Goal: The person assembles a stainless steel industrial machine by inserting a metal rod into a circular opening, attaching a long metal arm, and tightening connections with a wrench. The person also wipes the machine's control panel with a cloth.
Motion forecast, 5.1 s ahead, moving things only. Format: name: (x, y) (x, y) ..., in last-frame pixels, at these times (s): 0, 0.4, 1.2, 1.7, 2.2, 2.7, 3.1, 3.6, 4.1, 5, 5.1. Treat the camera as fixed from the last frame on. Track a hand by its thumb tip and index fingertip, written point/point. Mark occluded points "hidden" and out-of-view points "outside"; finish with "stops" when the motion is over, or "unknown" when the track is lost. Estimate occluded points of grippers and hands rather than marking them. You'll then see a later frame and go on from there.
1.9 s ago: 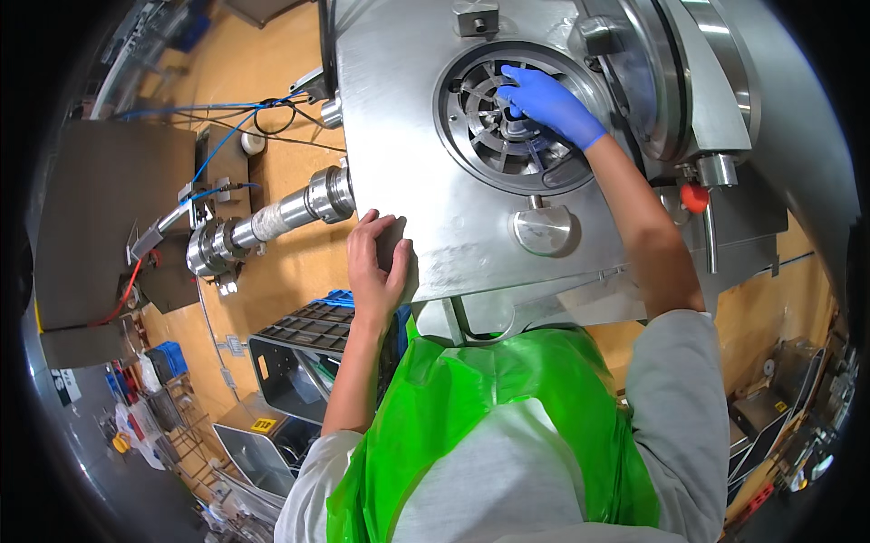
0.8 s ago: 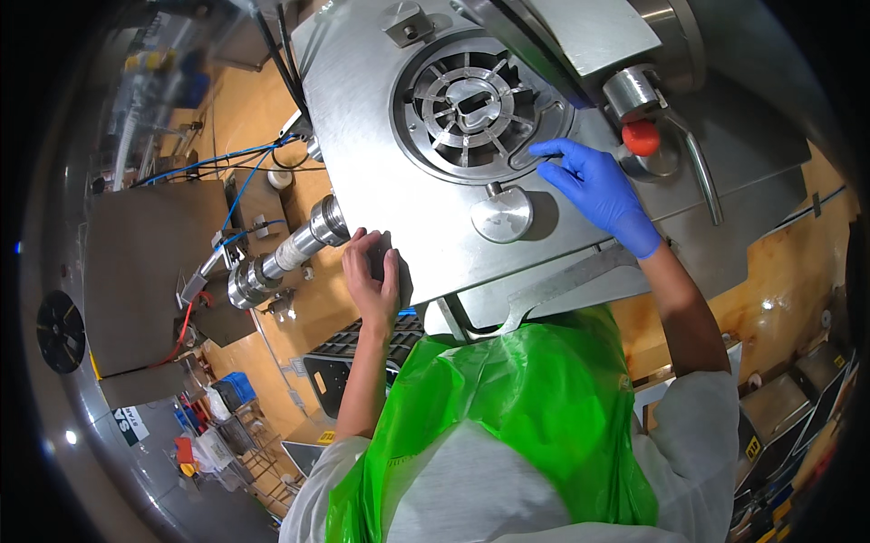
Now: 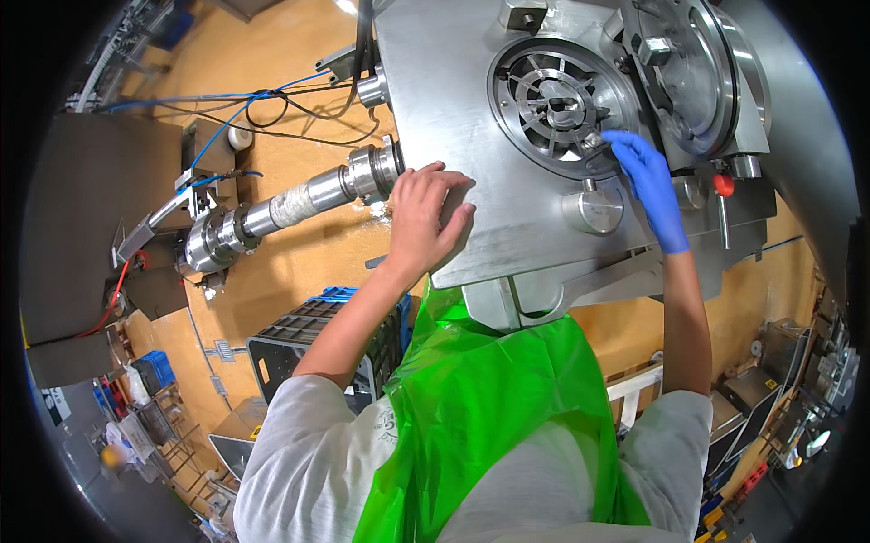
left hand: (464, 205)/(462, 181) (469, 213)/(469, 189) (473, 222)/(479, 202) (470, 222)/(476, 204) (472, 221)/(477, 204) (465, 218)/(474, 204) (463, 218)/(474, 204) (456, 215)/(466, 200) (456, 218)/(467, 205) (447, 214)/(455, 200) (443, 214)/(453, 199)
right hand: (616, 148)/(604, 139) (536, 75)/(531, 66) (534, 90)/(533, 86) (531, 83)/(534, 87) (531, 84)/(527, 86) (528, 88)/(530, 90) (544, 65)/(541, 61) (543, 61)/(541, 67) (570, 68)/(564, 74) (640, 176)/(621, 169) (634, 175)/(616, 170)

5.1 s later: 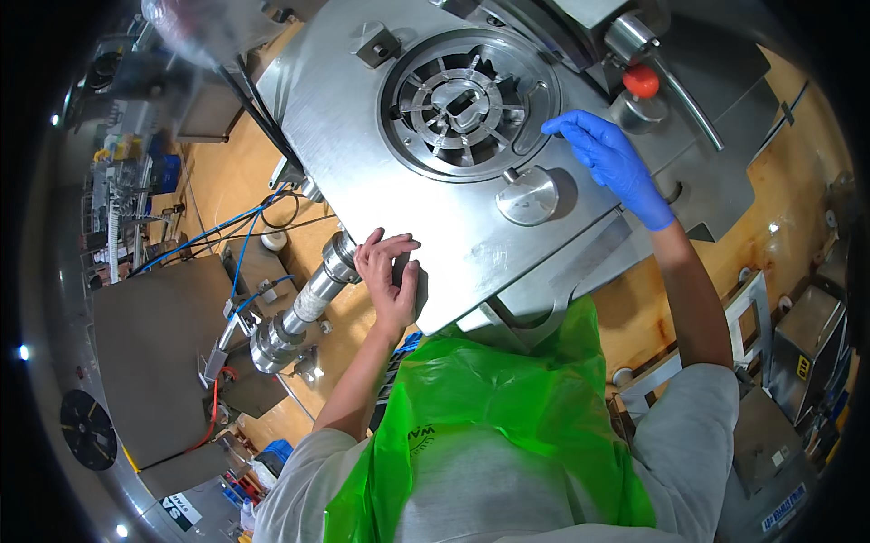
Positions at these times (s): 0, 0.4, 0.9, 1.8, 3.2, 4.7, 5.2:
dark grey perforated crate stack: (391, 377) (391, 377) (391, 377) (391, 377) (391, 377) (417, 395) (383, 413)
left hand: (412, 266)/(413, 249) (398, 221)/(387, 205) (416, 61)/(405, 31) (459, 49)/(470, 4) (324, 322)/(292, 319) (480, 401)/(474, 400) (429, 411)/(423, 411)
right hand: (564, 128)/(547, 133) (553, 140)/(544, 141) (564, 135)/(556, 135) (577, 132)/(569, 128) (574, 115)/(562, 113) (411, 419)/(404, 413) (323, 390)/(307, 376)

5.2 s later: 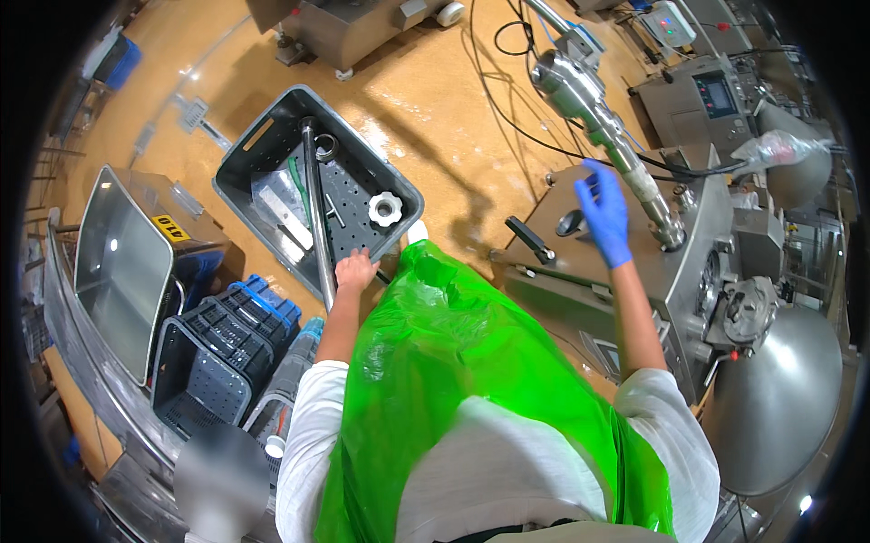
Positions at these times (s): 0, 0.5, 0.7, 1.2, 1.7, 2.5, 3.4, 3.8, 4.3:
long stainless steel tube: (318, 217) (318, 217) (318, 217) (318, 217) (318, 217) (318, 217) (220, 178) (227, 175) (245, 166)
threaded steel ring nut: (324, 147) (324, 147) (324, 147) (324, 147) (324, 147) (235, 106) (186, 311) (255, 290) (233, 269)
dark grey perforated crate stack: (318, 193) (261, 152) (248, 142) (226, 123) (217, 110) (215, 111) (208, 105) stops
white scalloped plastic nut: (385, 209) (385, 209) (385, 209) (385, 209) (279, 114) (245, 101) stops
left hand: (379, 264)/(366, 255) (317, 206)/(302, 200) (299, 184)/(284, 180) (265, 146)/(255, 146) (245, 132)/(237, 137) (243, 135)/(236, 137) (141, 285)/(151, 307) (217, 290)/(232, 304) (206, 257)/(220, 276)
right hand: (577, 184)/(588, 164) (544, 96)/(559, 56) (503, 65)/(502, 28) (365, 54)/(358, 40) (251, 104)/(255, 99) (238, 104)/(240, 105) (131, 194)/(130, 201) (160, 206)/(161, 208) (195, 216)/(205, 211)

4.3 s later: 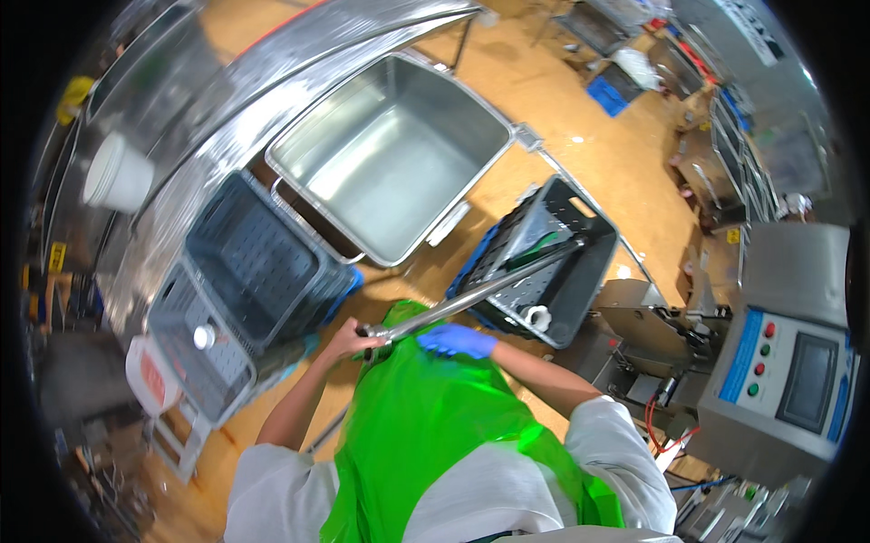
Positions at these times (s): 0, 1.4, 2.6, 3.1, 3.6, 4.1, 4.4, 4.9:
long stainless steel tube: (476, 293) (465, 276) (520, 335) (530, 428) (551, 440) (560, 444) (559, 446) (562, 452)
threaded steel ring nut: (370, 339) (525, 264) (614, 434) (556, 536) stops
left hand: (381, 341)/(363, 333) (445, 300)/(441, 287) (444, 182)/(454, 168) (556, 299)/(572, 290) (603, 331)/(614, 325) (617, 349)/(630, 346) (617, 349)/(628, 348) (624, 354)/(634, 353)
right hand: (422, 336)/(426, 347) (503, 257)/(490, 258) (571, 403)/(576, 395) (535, 523)/(541, 514) (542, 527)/(546, 521) stops

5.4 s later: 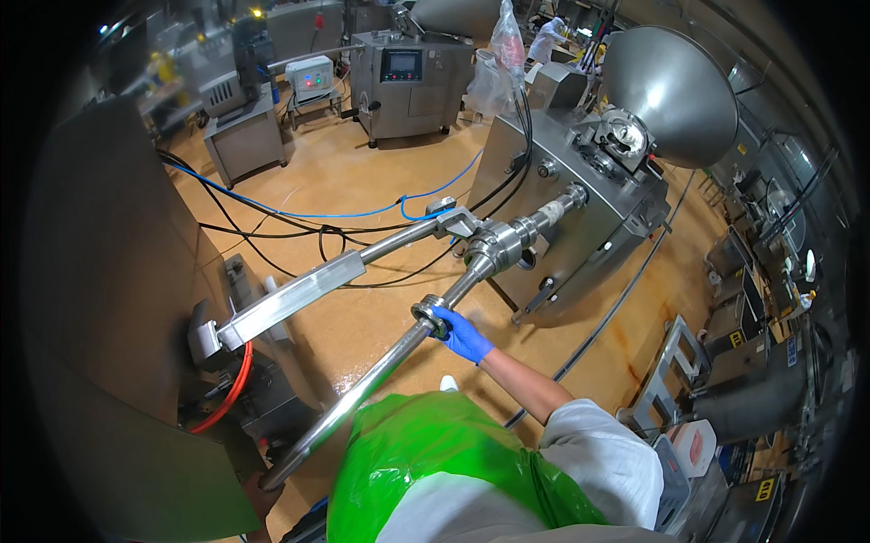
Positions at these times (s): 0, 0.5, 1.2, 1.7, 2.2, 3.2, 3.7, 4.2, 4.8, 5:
long stainless steel tube: (367, 381) (368, 384) (359, 388) (383, 375) (407, 378) (401, 410) (403, 419) stops
threaded steel ring nut: (432, 316) (436, 317) (428, 315) (438, 311) (446, 317) (456, 308) (465, 304) (469, 294) (481, 272) (478, 271)
left hand: (282, 485)/(267, 480) (281, 483)/(264, 475) (270, 486)/(253, 477) (288, 491)/(269, 485) (334, 503)/(313, 491) (348, 521)/(335, 514) stops
right hand: (435, 309)/(423, 303) (440, 310)/(428, 305) (435, 308)/(422, 305) (440, 303)/(427, 302) (443, 308)/(433, 309) (462, 294)/(453, 294) (473, 290)/(462, 291) (476, 280)/(464, 283) (489, 258)/(476, 260) (495, 258)/(477, 259)

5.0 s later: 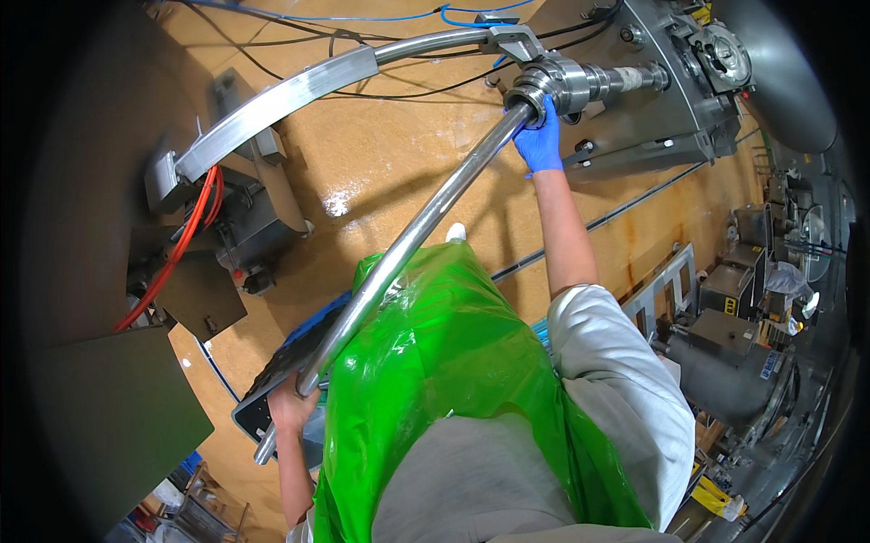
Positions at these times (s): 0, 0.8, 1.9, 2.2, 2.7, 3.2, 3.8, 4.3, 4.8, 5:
long stainless steel tube: (390, 263) (387, 263) (387, 260) (387, 260) (396, 271) (404, 279) (400, 274) stops
left hand: (314, 389)/(301, 378) (312, 391)/(296, 377) (312, 390)/(296, 374) (318, 385)/(299, 370) (339, 383)/(320, 374) (346, 396)/(331, 385) (333, 400)/(323, 388) stops
right hand: (552, 99)/(529, 92) (557, 111)/(519, 99) (550, 116)/(513, 106) (545, 105)/(515, 97) (553, 115)/(516, 103) (556, 123)/(517, 106) (555, 122)/(512, 106) (551, 130)/(504, 106) (556, 117)/(514, 101) (556, 126)/(510, 107)

